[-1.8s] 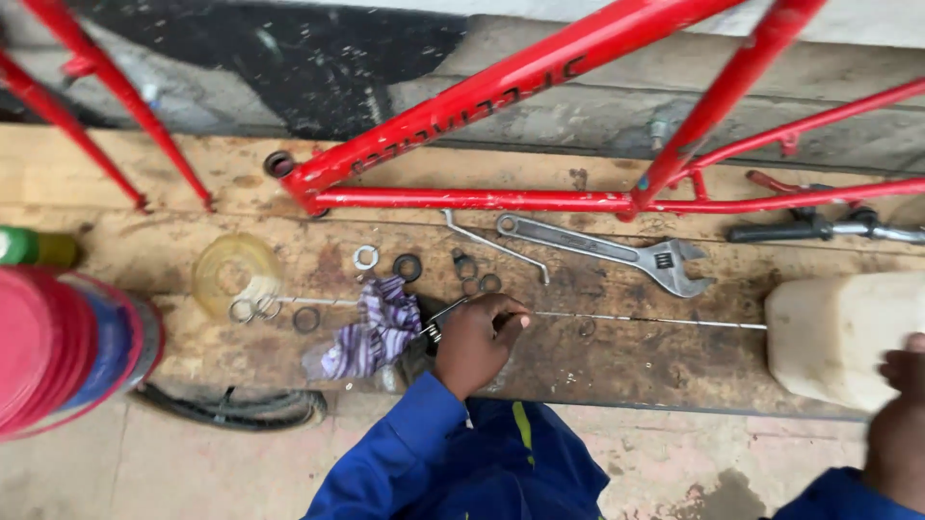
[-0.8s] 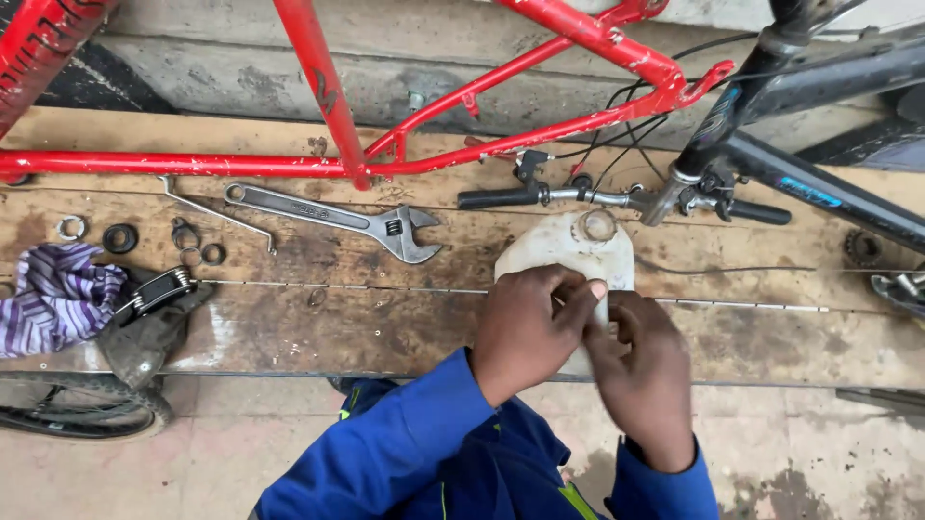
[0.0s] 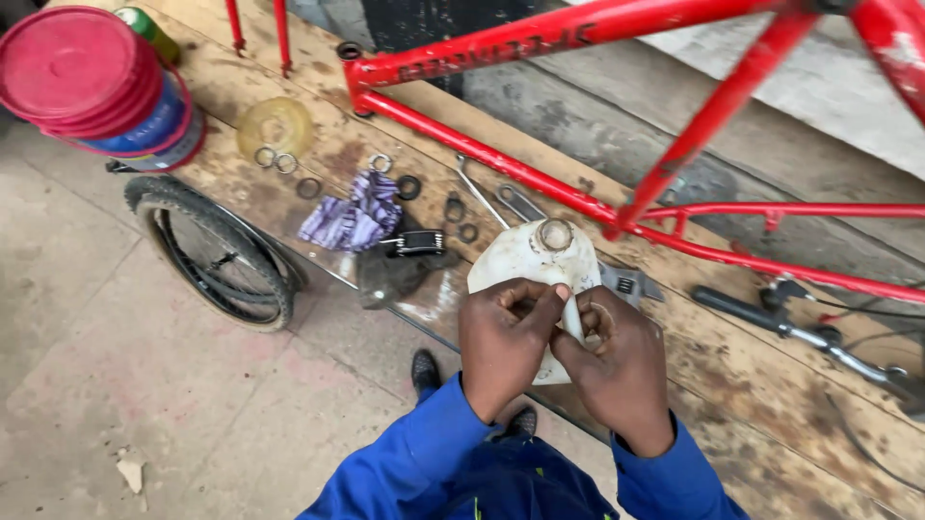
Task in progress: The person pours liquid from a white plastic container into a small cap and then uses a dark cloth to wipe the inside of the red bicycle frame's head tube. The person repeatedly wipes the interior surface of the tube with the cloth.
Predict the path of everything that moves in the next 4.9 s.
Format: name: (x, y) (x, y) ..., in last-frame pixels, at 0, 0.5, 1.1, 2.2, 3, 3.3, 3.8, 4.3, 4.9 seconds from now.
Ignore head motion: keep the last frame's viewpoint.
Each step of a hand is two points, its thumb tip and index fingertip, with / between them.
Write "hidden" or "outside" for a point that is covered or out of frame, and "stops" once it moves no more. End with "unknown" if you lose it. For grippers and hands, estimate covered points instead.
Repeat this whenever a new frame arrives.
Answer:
white plastic jerrycan: (535, 282) (479, 270) (497, 291) (471, 268) (468, 261) (474, 268) (470, 265) (428, 259) (391, 254)
small round cap: (554, 234) (473, 210) hidden hidden (418, 203) (388, 232) (389, 238) (361, 238) (326, 238)
left hand: (562, 286)/(559, 328) (470, 249)/(443, 205) (489, 273)/(483, 206) (496, 231)/(473, 231) (418, 210)/(393, 200) (387, 228)/(418, 228) (407, 250)/(410, 219) (383, 252)/(373, 223) (346, 259)/(342, 226)
right hand: (561, 330)/(595, 347) (497, 246)/(523, 221) (473, 225)/(484, 203) (479, 245)/(502, 235) (460, 246)/(504, 228) (488, 290)/(521, 250) (485, 279)/(489, 232) (439, 268)/(434, 230) (398, 262)/(391, 224)

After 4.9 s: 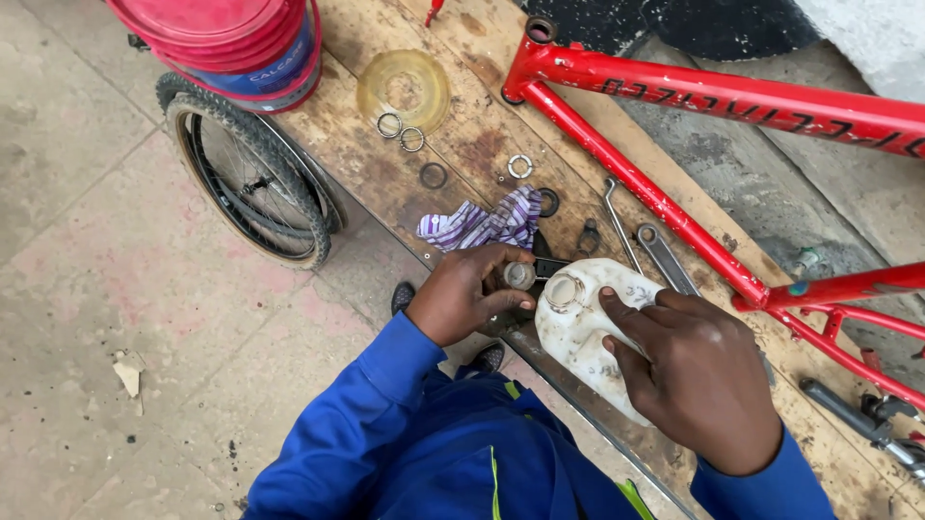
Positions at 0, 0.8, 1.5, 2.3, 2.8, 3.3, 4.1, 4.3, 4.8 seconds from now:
white plastic jerrycan: (600, 329) (575, 315) (556, 308) (552, 306) (550, 308) (582, 314) (656, 345) (659, 347) (670, 356)
small round cap: (519, 274) (501, 264) (484, 263) (478, 261) (479, 261) (507, 267) (627, 287) (642, 295) (670, 313)
left hand: (533, 305)/(531, 261) (509, 284)/(519, 249) (490, 281)/(500, 246) (486, 278)/(494, 245) (486, 281)/(493, 246) (515, 286)/(525, 251) (633, 312)/(647, 271) (636, 317)/(656, 282) (678, 344)/(691, 306)
right hand: (611, 345)/(609, 296) (574, 320)/(572, 280) (545, 312)/(543, 276) (537, 309)/(533, 270) (538, 305)/(534, 271) (581, 313)/(581, 280) (691, 356)/(698, 320) (702, 360)/(710, 328) (721, 381)/(732, 346)

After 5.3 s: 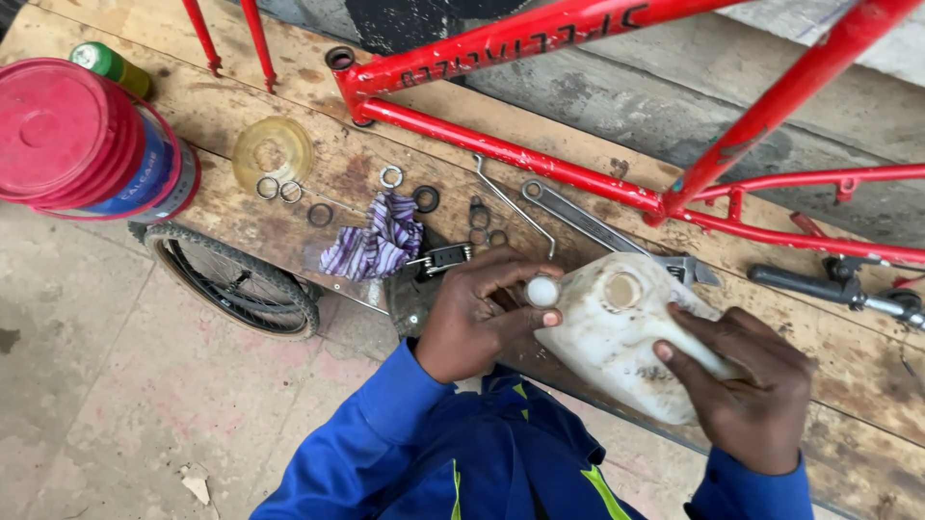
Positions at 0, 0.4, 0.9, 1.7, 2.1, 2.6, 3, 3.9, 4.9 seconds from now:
white plastic jerrycan: (633, 335) (728, 376) (815, 403) (819, 415) stops
small round cap: (542, 290) (542, 308) (493, 300) (511, 290) (401, 263) (388, 248) (398, 244) (383, 253) (289, 192)
dark cloth: (410, 300) (410, 300) (410, 300) (410, 300) (410, 300) (410, 300) (410, 300) (410, 300) (413, 240)
folding bike multi-tool: (445, 259) (445, 259) (445, 259) (445, 259) (445, 259) (435, 253) (454, 249) (506, 263) (511, 258)
left hand: (560, 316)/(561, 277) (562, 331)/(558, 294) (514, 321)/(507, 287) (528, 309)/(526, 278) (416, 271)/(412, 239) (400, 257)/(399, 232) (413, 248)/(407, 224) (399, 263)/(393, 238) (300, 198)/(303, 172)
right hand: (657, 341)/(679, 303) (784, 391)/(822, 363) (902, 425)/outside (712, 326)/(712, 321) (458, 278)/(468, 273) (436, 269)/(428, 241) (452, 258)/(458, 236) (481, 259)/(491, 262) (380, 211)/(393, 202)

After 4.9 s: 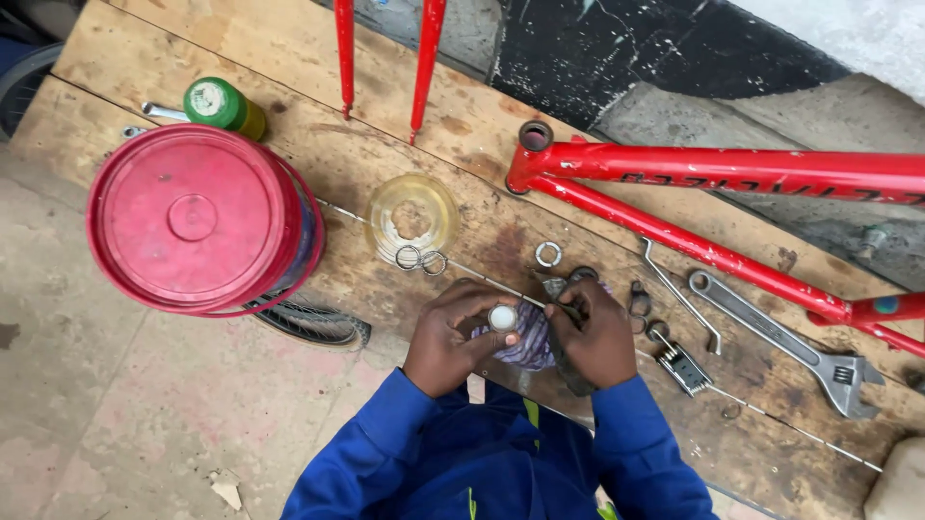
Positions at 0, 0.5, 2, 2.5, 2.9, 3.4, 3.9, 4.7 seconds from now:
small round cap: (502, 316) (517, 306) (508, 246) (511, 260) (512, 257) (506, 248) stops
dark cloth: (571, 329) (634, 330) (546, 253) (529, 257) (520, 251) (539, 257) (537, 243) (523, 226)
left hand: (520, 328)/(515, 292) (534, 319)/(524, 281) (513, 254)/(519, 221) (515, 269)/(525, 239) (517, 268)/(522, 243) (509, 251)/(521, 223) (520, 248)/(529, 219) (513, 250)/(521, 221)
right hand: (552, 306)/(566, 298) (650, 275)/(637, 282) (529, 251)/(525, 247) (534, 268)/(529, 256) (527, 260)/(524, 259) (526, 263)/(512, 258) (532, 254)/(535, 245) (514, 238)/(517, 227)

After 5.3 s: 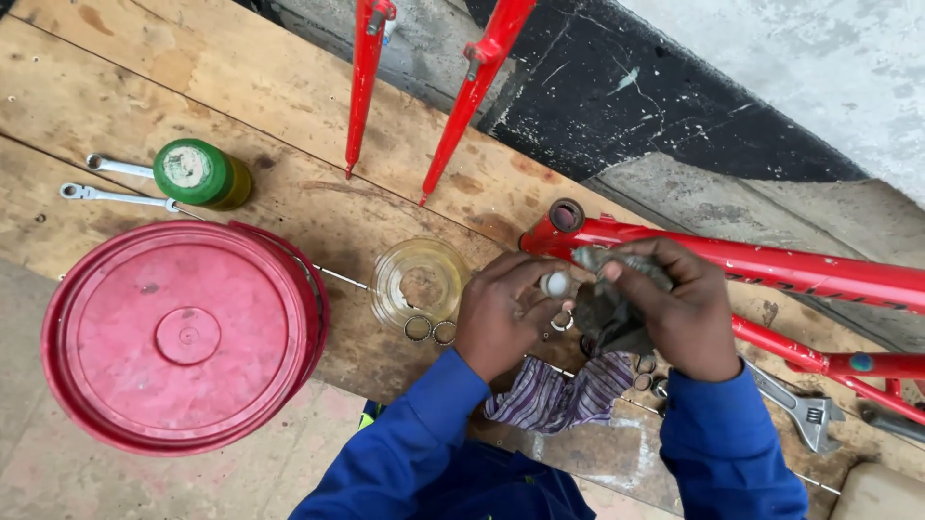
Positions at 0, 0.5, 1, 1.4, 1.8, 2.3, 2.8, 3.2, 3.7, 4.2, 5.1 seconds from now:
small round cap: (555, 283) (516, 227) (495, 218) (490, 221) stops
dark cloth: (613, 300) (588, 254) (592, 252) (590, 250) (607, 252) (603, 278) (611, 274) (606, 266) (601, 252) stops
left hand: (565, 302)/(564, 264) (534, 241)/(523, 212) (495, 234)/(486, 206) (496, 242)/(479, 206) (590, 263)/(583, 209) (576, 244)/(578, 215) (582, 237)/(583, 220) (584, 233)/(580, 226) (583, 231)/(580, 222) (586, 233)/(581, 222) (586, 220)/(581, 220)
right hand: (604, 268)/(606, 253) (576, 216)/(572, 208) (589, 207)/(573, 197) (563, 221)/(560, 202) (589, 217)/(581, 215) (578, 230)/(577, 226) (598, 222)/(602, 215) (592, 208)/(597, 203) (570, 194)/(580, 203) (578, 196)/(574, 203) (581, 193)/(585, 191)

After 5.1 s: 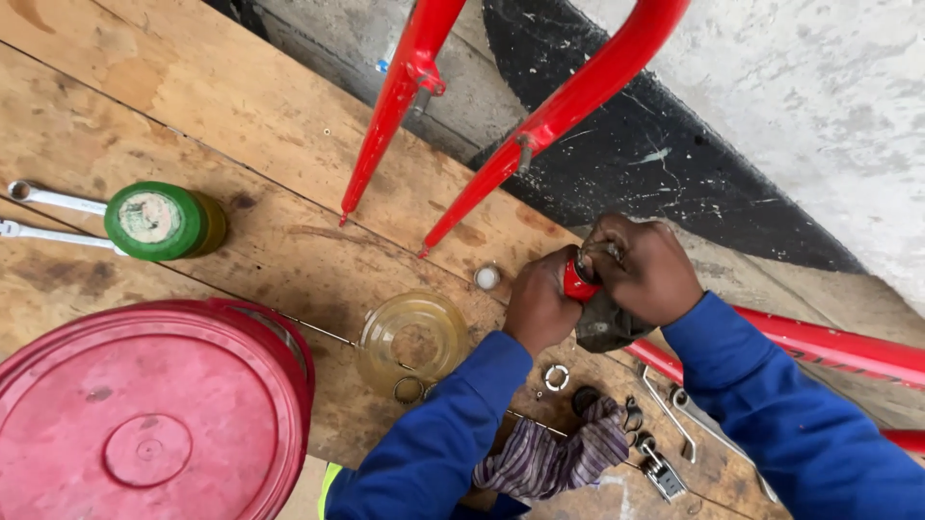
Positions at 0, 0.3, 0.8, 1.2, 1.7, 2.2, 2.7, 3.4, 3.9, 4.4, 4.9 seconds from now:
dark cloth: (606, 313) (625, 319) (624, 326) (627, 338) (608, 327) (604, 326) (603, 329) (606, 322) (632, 310) (622, 337) (638, 325)
left hand: (588, 278)/(582, 277) (582, 295)/(587, 278) (587, 302)/(588, 276) (589, 303)/(590, 276) (595, 279)/(590, 277) (588, 285)/(585, 276) (582, 292)/(584, 276) (581, 297)/(584, 277) (579, 302)/(581, 276) (573, 292)/(590, 273) (579, 290)/(589, 271)
right hand: (587, 251)/(592, 251) (593, 274)/(572, 269) (615, 301)/(605, 298) (604, 279)/(604, 278) (609, 261)/(617, 260) (598, 258)/(610, 258) (606, 256)/(617, 255) (584, 249)/(595, 260) (607, 261)/(598, 267) (604, 274)/(586, 272) (627, 289)/(590, 269)

